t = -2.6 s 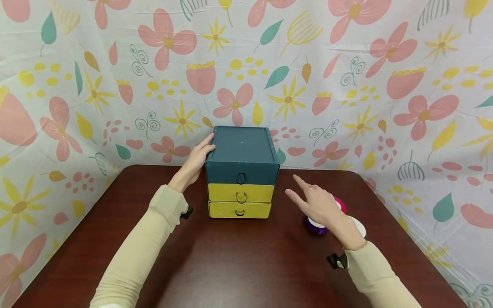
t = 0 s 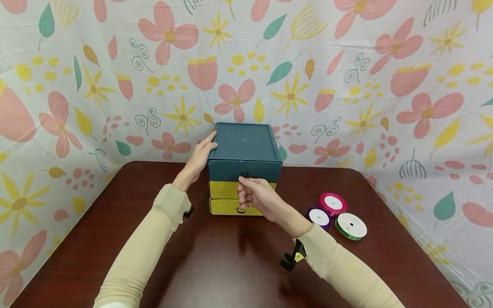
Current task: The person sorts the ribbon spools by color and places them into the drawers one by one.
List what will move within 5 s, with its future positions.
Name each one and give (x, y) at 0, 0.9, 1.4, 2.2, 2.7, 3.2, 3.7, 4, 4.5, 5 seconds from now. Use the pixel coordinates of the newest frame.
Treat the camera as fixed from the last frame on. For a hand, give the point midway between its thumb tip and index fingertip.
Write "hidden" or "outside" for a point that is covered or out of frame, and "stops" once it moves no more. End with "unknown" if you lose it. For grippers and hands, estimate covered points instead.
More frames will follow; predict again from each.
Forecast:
teal drawer with black loop handle: (244, 171) (245, 174) (245, 176) (246, 181) (245, 184) (245, 186) (246, 189) (245, 190) (245, 193) (245, 195)
right hand: (247, 185) (248, 189) (248, 192) (248, 198) (247, 201) (248, 203) (249, 207) (249, 210) (250, 212) (250, 215)

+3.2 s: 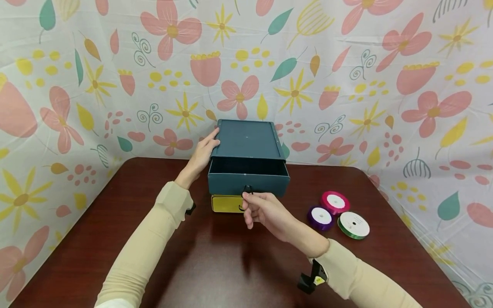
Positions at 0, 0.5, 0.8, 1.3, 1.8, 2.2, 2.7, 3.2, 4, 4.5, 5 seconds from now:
teal drawer with black loop handle: (248, 185) (249, 187) (248, 189) (248, 192) (248, 194) (248, 195) (249, 197) (249, 199) stops
right hand: (251, 202) (252, 206) (253, 208) (253, 211) (254, 214) (253, 216) (254, 219) (253, 222) (254, 223) (253, 228) (275, 234)

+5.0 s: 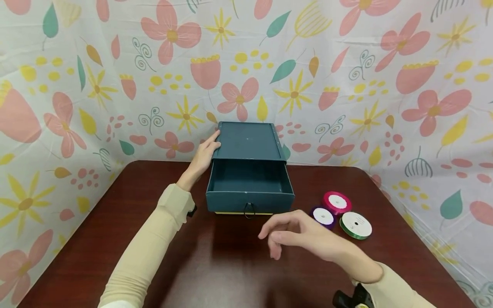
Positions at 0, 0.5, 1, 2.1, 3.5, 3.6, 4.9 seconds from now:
purple ribbon spool: (323, 217) (323, 217) (323, 217) (320, 216) (314, 196) (313, 192) (303, 162)
right hand: (276, 235) (320, 201) (327, 191) (322, 214) (318, 194) (317, 191) (305, 161)

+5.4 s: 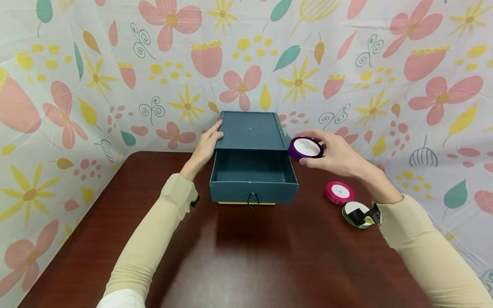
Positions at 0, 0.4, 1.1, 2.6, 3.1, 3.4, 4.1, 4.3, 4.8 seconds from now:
purple ribbon spool: (306, 150) (295, 152) (272, 162) (254, 171) stops
right hand: (307, 149) (296, 150) (271, 160) (260, 172) (261, 167) (266, 167) (265, 223) (258, 220) (260, 215)

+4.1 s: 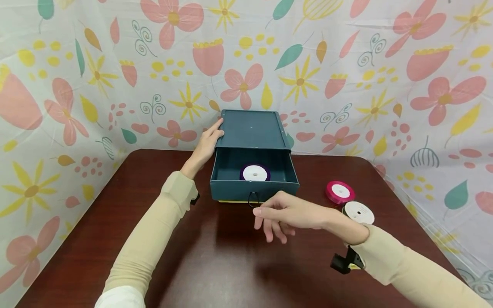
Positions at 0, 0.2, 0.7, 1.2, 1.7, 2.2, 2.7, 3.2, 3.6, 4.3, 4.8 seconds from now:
teal drawer with black loop handle: (254, 192) (254, 192) (254, 191) (254, 189) (255, 187) (255, 185) (255, 180) (254, 177) (254, 174) (253, 170) (253, 167)
right hand: (266, 222) (259, 219) (261, 214) (261, 212) (261, 209) (262, 206) (263, 201) (261, 195) (261, 193) (259, 187) (258, 184)

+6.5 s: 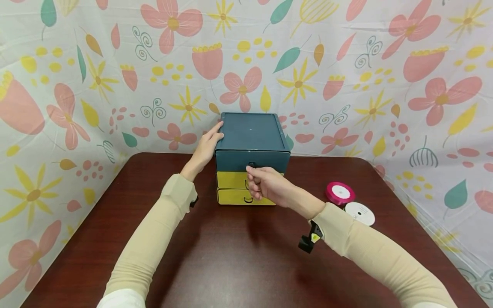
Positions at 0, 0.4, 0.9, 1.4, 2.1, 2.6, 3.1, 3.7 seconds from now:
yellow drawer with black loop handle: (243, 181) (243, 181) (243, 181) (249, 181) (250, 182) (250, 186) (250, 188) (251, 192)
right hand: (257, 176) (257, 174) (258, 188) (257, 191) (256, 194) (256, 197) (257, 200) (258, 204)

